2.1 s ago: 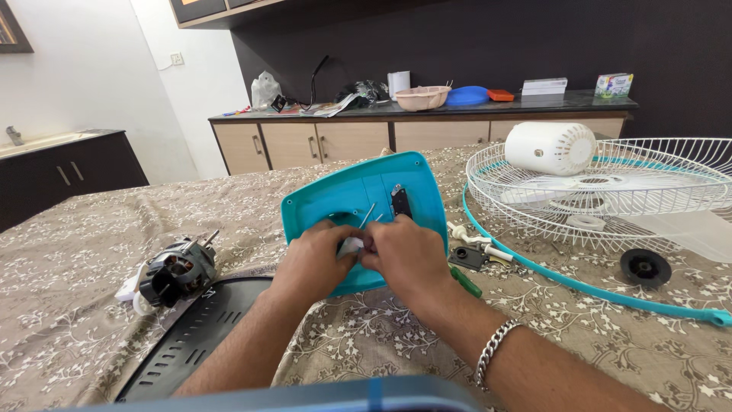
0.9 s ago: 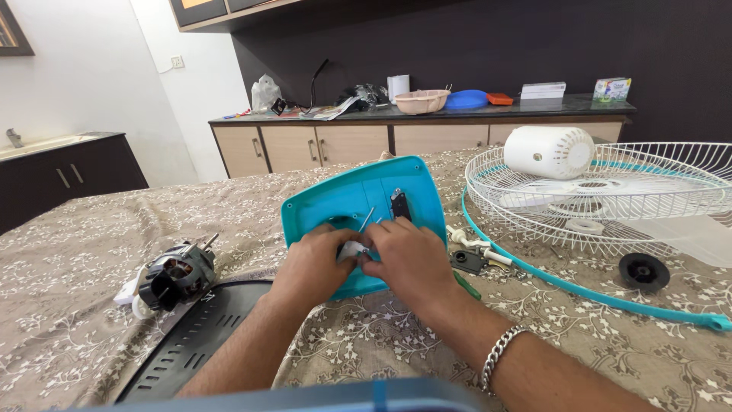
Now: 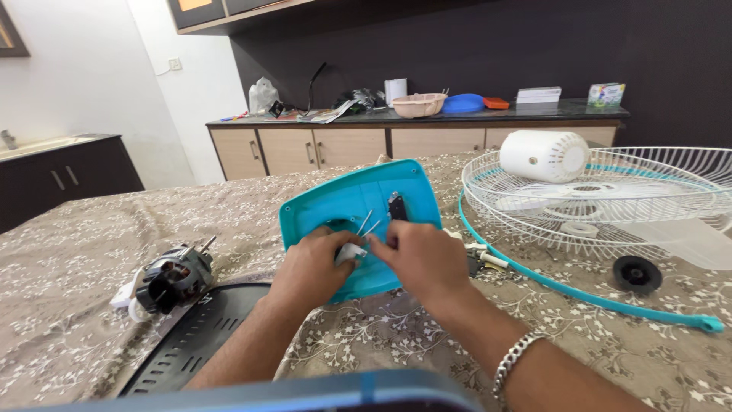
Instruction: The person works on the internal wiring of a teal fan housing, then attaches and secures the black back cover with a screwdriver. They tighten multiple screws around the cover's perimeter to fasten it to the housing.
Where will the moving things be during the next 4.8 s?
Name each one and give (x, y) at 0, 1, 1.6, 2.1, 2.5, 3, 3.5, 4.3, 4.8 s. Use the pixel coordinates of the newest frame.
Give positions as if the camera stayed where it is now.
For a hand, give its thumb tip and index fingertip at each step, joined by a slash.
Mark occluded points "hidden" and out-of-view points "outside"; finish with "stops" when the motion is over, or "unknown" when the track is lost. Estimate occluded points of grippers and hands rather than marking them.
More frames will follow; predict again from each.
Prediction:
green-handled screwdriver: hidden (462, 208) (401, 259) (398, 271) (392, 275) (392, 271) (386, 260) hidden hidden
right hand: (370, 243)/(393, 250) (459, 220)/(468, 223) (385, 266)/(394, 253) (381, 276)/(393, 266) (379, 281)/(385, 265) (375, 276)/(378, 260) (376, 284)/(357, 255) (368, 295)/(343, 272) (374, 287)/(350, 269)

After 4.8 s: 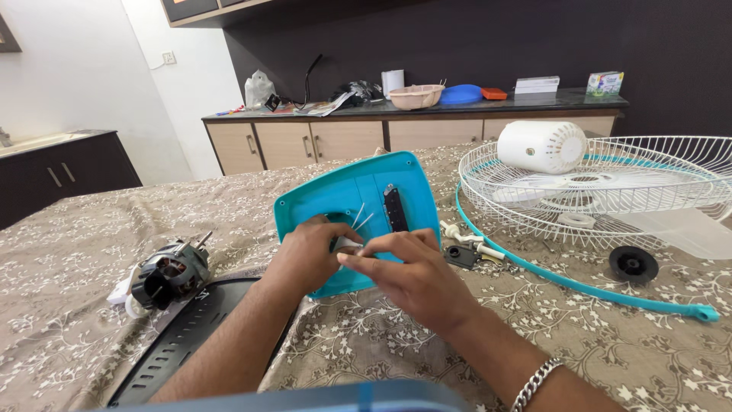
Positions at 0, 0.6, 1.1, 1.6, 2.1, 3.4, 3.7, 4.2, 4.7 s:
right hand: (368, 278)/(343, 260) (378, 276)/(355, 258) (359, 284)/(338, 272) (379, 273)/(347, 256) (360, 279)/(347, 248) (355, 269)/(369, 262) (355, 251)/(378, 247) (359, 261)/(378, 245) (361, 259)/(383, 280)

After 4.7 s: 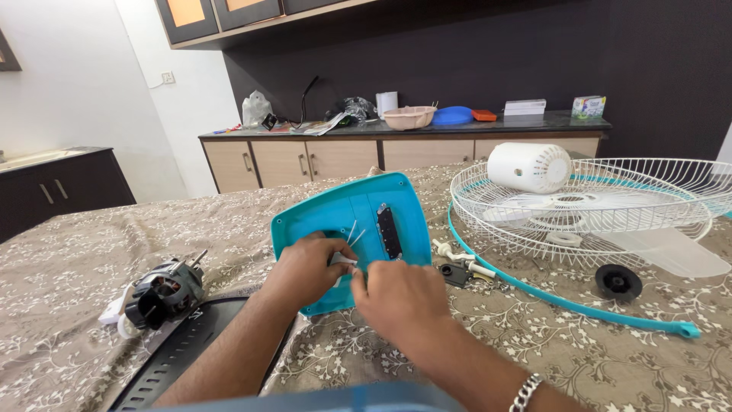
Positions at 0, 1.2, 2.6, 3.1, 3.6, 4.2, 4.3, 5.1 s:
green-handled screwdriver: hidden (450, 219) hidden hidden hidden hidden hidden (445, 299)
left hand: (349, 269)/(350, 259) (286, 241)/(249, 235) (200, 316)/(197, 288) (203, 310)/(202, 295) (206, 312)/(206, 304) (207, 317)/(212, 311) (209, 315)/(212, 311) (326, 278)/(333, 273)
right hand: (357, 276)/(378, 296) (451, 235)/(455, 246) (403, 264)/(413, 256) (389, 300)/(396, 287) (388, 305)/(393, 294) (387, 313)/(391, 300) (388, 315)/(390, 301) (369, 275)/(341, 298)

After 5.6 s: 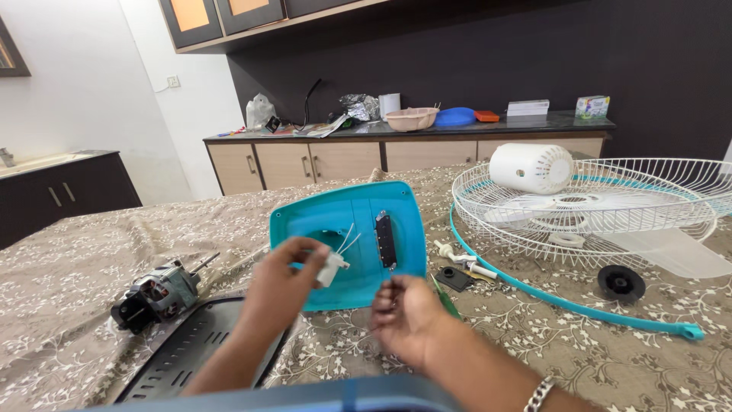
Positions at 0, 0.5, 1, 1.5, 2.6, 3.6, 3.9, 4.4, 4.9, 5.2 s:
black vented back cover: (206, 348) (206, 348) (206, 348) (210, 348) (298, 215) (346, 239) (342, 244) stops
left hand: (325, 253)/(321, 252) (290, 274)/(278, 273) (215, 317)/(199, 317) (146, 364)/(140, 355) (293, 276)/(293, 259) (281, 268)/(275, 263) (279, 269)/(272, 265) (280, 271)/(271, 266) (287, 266)/(275, 254) (285, 268)/(273, 249)
right hand: (388, 274)/(386, 283) (461, 291)/(466, 291) (438, 308)/(441, 303) (382, 320)/(402, 308) (389, 173)/(347, 193) (416, 225)/(426, 202) (417, 226)/(421, 205) (422, 222)/(422, 211) (423, 225)/(428, 213) (418, 231)/(425, 225)

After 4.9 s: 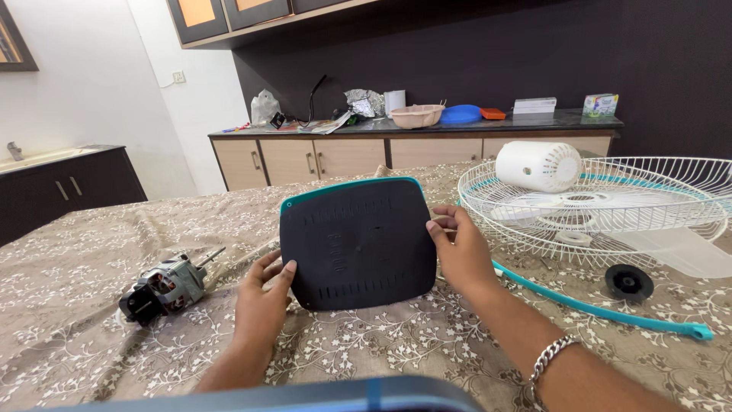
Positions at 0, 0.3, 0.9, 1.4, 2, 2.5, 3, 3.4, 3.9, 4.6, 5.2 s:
teal fan housing: (349, 185) (349, 185) (409, 181) (408, 179) (371, 182) (371, 186) (367, 186) (279, 216) (377, 185) (373, 187) (346, 237)
black vented back cover: (358, 246) (355, 246) (355, 242) (359, 240) (344, 249) (349, 252) (345, 254) (344, 257) (347, 254) (352, 251) (353, 248)
left hand: (293, 263)/(281, 251) (291, 265)/(279, 246) (286, 253)/(275, 229) (289, 241)/(292, 231) (269, 251)/(265, 232) (280, 247)/(271, 231) (278, 245)/(269, 236) (287, 248)/(262, 239) (298, 243)/(272, 241) (323, 276)/(299, 252) (316, 265)/(271, 231)
right hand: (430, 225)/(435, 212) (425, 230)/(432, 224) (426, 231)/(430, 224) (423, 222)/(419, 222) (411, 221)/(417, 200) (406, 212)/(415, 182) (392, 235)/(422, 221) (397, 232)/(419, 226) (402, 218)/(409, 228) (406, 269)/(410, 247) (417, 249)/(423, 220)

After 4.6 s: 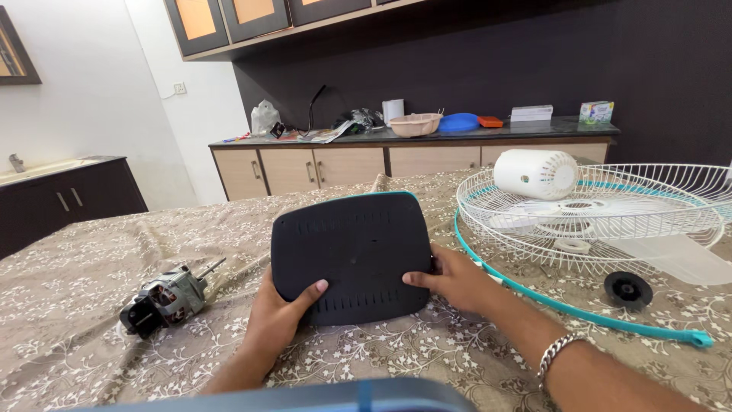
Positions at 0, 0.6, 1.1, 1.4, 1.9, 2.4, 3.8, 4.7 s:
teal fan housing: (372, 195) (345, 245) (320, 293) (302, 325) hidden hidden hidden hidden
left hand: (322, 284)/(298, 261) (315, 273)/(270, 240) (322, 270)/(267, 246) (348, 217)/(295, 166) (409, 220)/(376, 189) (409, 220)/(371, 198) stops
right hand: (405, 276)/(408, 254) (416, 257)/(421, 227) (413, 247)/(413, 235) (411, 254)/(415, 257) (418, 264)/(420, 261) (464, 305)/(452, 296) (419, 198)/(422, 197) (404, 198)/(408, 201)

